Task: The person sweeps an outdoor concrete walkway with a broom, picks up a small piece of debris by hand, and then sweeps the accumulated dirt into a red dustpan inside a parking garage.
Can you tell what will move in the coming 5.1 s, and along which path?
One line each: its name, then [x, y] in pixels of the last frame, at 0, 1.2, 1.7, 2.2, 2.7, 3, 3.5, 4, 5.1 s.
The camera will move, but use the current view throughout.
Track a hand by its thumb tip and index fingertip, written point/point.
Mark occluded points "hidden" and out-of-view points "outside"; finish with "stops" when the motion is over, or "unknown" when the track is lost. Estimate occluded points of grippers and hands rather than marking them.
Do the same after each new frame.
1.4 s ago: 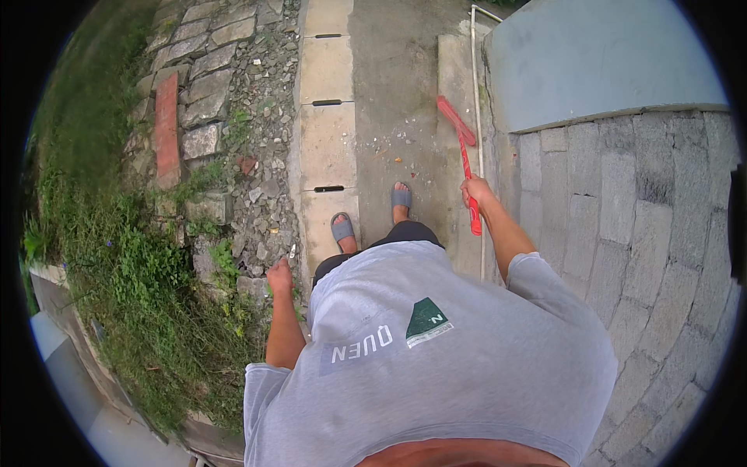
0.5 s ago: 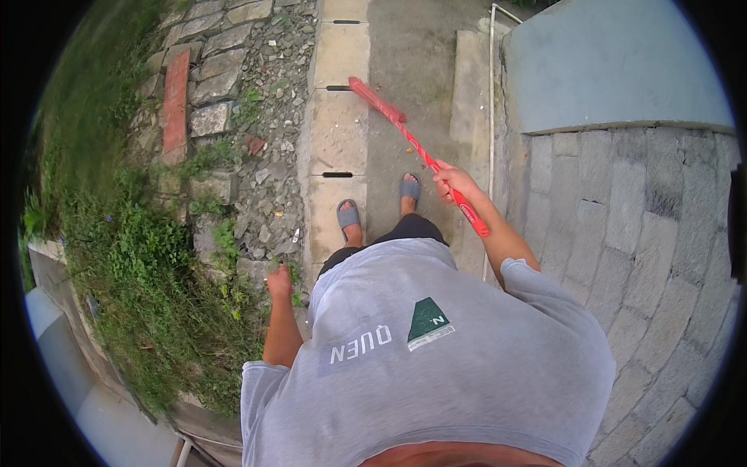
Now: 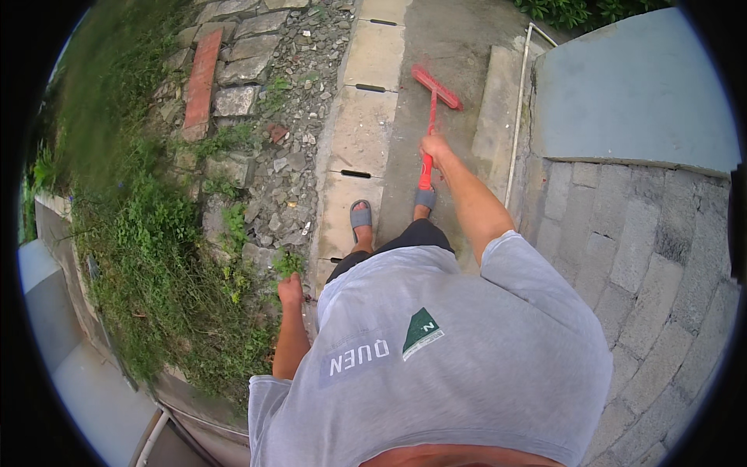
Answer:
red broom: [433, 117] [479, 323] [479, 272] [504, 261] [514, 232] [502, 218] [492, 225] [463, 217] [392, 157]
left hand: [296, 273]/[299, 284] [319, 219]/[314, 227] [317, 229]/[310, 233] [326, 220]/[322, 230] [313, 228]/[312, 237] [313, 224]/[310, 233] [325, 218]/[320, 228] [329, 217]/[326, 227] [308, 260]/[305, 267]
right hand: [420, 144]/[423, 132] [477, 329]/[477, 334] [463, 281]/[466, 280] [488, 272]/[492, 269] [500, 256]/[506, 243] [502, 260]/[503, 244] [501, 269]/[496, 252] [449, 244]/[453, 234] [439, 209]/[434, 186]

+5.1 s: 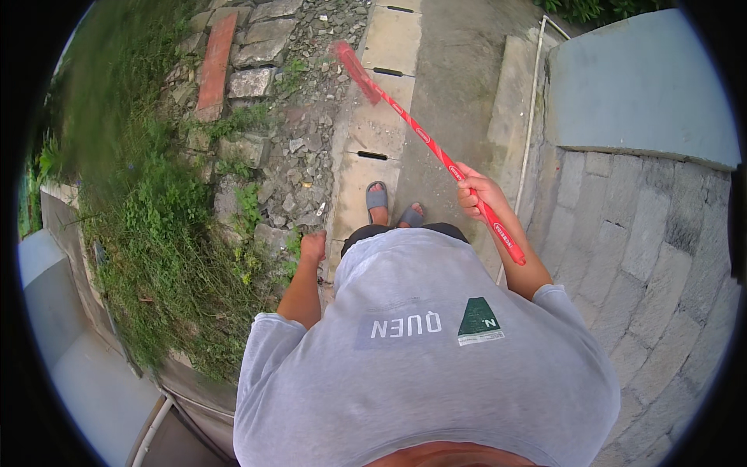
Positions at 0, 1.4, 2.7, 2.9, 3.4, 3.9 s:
red broom: [420, 132] [503, 236] [406, 128] [408, 92] [433, 145] [480, 277]
left hand: [327, 234]/[322, 243] [326, 223]/[326, 233] [323, 240]/[326, 250] [324, 239]/[329, 248] [458, 289]/[464, 294] [507, 282]/[515, 281]
right hand: [465, 184]/[459, 163] [525, 271]/[522, 266] [451, 147]/[456, 152] [455, 122]/[436, 108] [502, 129]/[483, 129] [506, 229]/[494, 232]

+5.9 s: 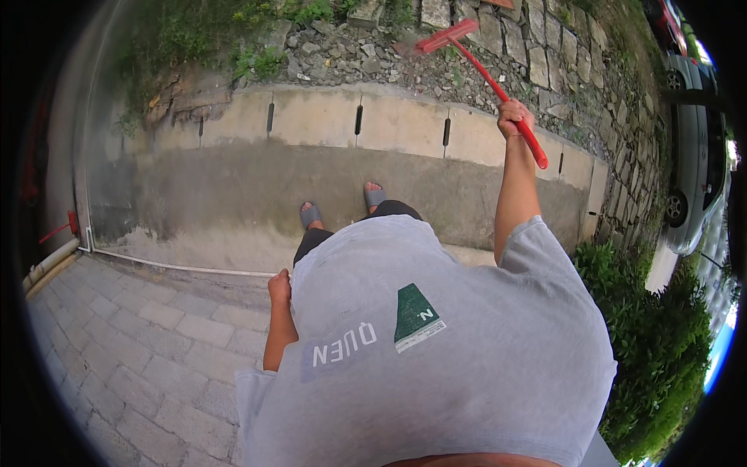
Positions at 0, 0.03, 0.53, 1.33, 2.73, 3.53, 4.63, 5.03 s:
red broom: [486, 75] [493, 73] [529, 148] [487, 137] [143, 163] [121, 156] [98, 179] [84, 151]
left hand: [285, 268]/[288, 278] [285, 267]/[288, 277] [283, 261]/[286, 273] [283, 250]/[288, 259] [243, 277]/[252, 279] [181, 278]/[186, 280] [125, 275]/[130, 277] [114, 255]/[118, 258]
right hand: [513, 96]/[518, 104] [519, 101]/[524, 110] [520, 161]/[521, 159] [500, 171]/[500, 167] [173, 161]/[167, 145] [120, 114]/[123, 123] [96, 156]/[99, 153] [72, 136]/[78, 134]

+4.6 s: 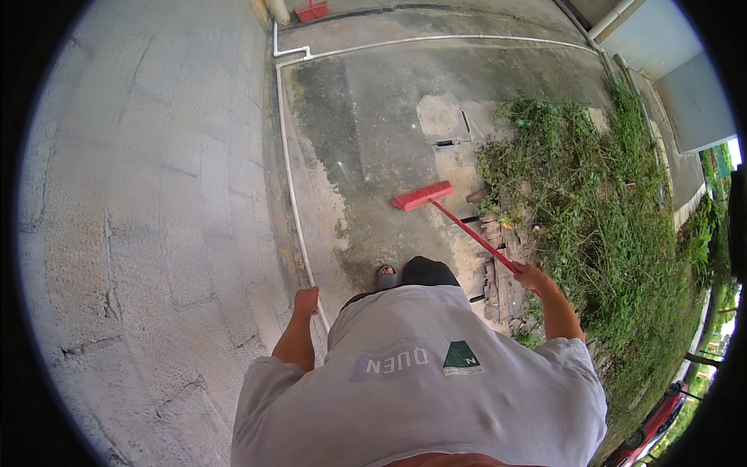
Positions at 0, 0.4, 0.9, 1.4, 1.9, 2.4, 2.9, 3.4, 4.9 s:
red broom: [467, 229] [532, 245] [480, 104] [459, 73] [442, 54] [449, 20] outside outside outside
red long-handled dustpan: [312, 11] [312, 11] [312, 11] [312, 11] [312, 11] [312, 11] [312, 11] [310, 6] outside
left hand: [319, 288]/[320, 298] [335, 241]/[334, 252] [319, 133]/[320, 143] [324, 112]/[323, 118] [332, 30]/[330, 36] [319, 1]/[318, 5] outside outside outside
right hand: [519, 276]/[515, 264] [573, 258]/[564, 252] [537, 116]/[531, 116] [498, 92]/[500, 96] [446, 78]/[450, 84] [450, 27]/[452, 30] outside outside outside

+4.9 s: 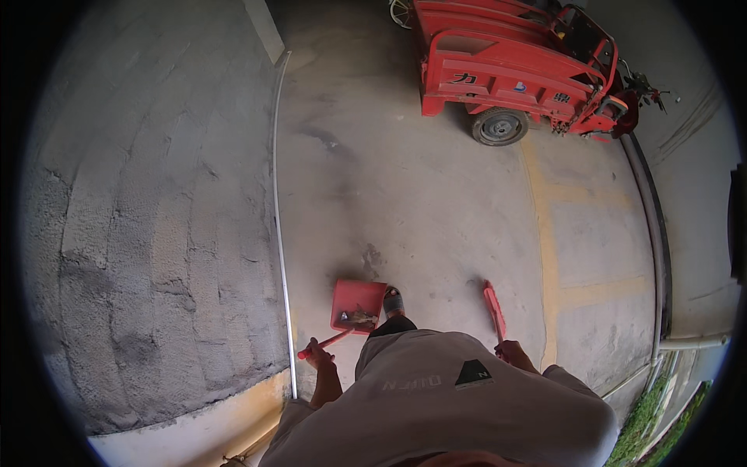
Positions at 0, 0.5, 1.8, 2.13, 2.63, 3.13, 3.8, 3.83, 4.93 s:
red broom: [497, 322] [474, 269] [424, 141] [403, 99] [372, 61] [371, 48] [363, 34] [362, 35] [352, 15]
red long-handled dustpan: [356, 309] [345, 260] [326, 152] [321, 134] [303, 123] [299, 78] [303, 48] [303, 48] [295, 13]
left hand: [312, 338]/[316, 343] [299, 275]/[302, 283] [289, 134]/[292, 142] [287, 115]/[290, 121] [276, 93]/[278, 98] [282, 55]/[285, 59] [284, 25]/[285, 30] [283, 24]/[285, 29] outside
right hand: [496, 345]/[497, 348] [473, 265]/[474, 271] [422, 126]/[421, 127] [397, 84]/[397, 85] [372, 52]/[372, 52] [368, 38]/[367, 37] [358, 24]/[357, 24] [357, 24]/[356, 24] [349, 9]/[349, 9]

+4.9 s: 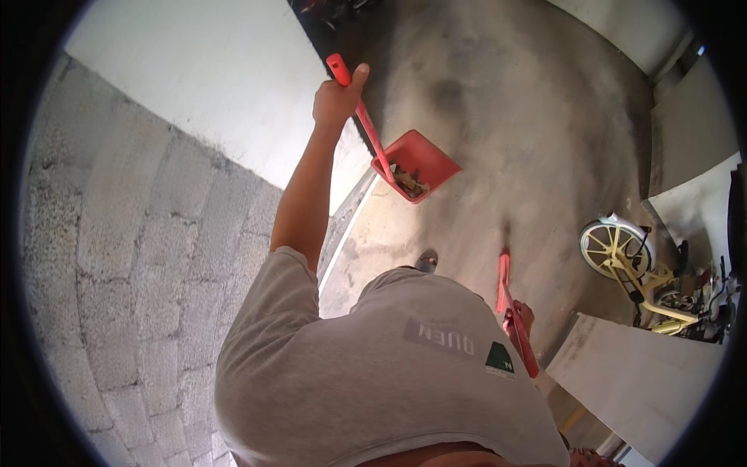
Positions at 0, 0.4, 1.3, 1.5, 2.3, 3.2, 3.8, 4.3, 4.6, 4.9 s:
red broom: [511, 307] [519, 292] [544, 240] [538, 216] [464, 181] stops
red long-handled dustpan: [409, 166] [423, 105] [465, 106] [459, 113] [413, 126] [433, 106] [441, 109] [443, 126] stops
left hand: [365, 70]/[351, 97] [392, 12]/[374, 36] [438, 51]/[426, 70] [431, 51]/[420, 70] [389, 56]/[374, 78] [386, 55]/[377, 80] [399, 57]/[394, 80] [398, 45]/[391, 69] [408, 42]/[397, 64] [413, 40]/[398, 63]
right hand: [518, 302]/[514, 304] [524, 288]/[523, 295] [548, 231]/[545, 233] [536, 211]/[534, 211] [441, 83]/[435, 81] [399, 112]/[398, 105] [412, 115]/[414, 110] [414, 115]/[410, 108] [418, 115]/[416, 112] [419, 116]/[418, 114]

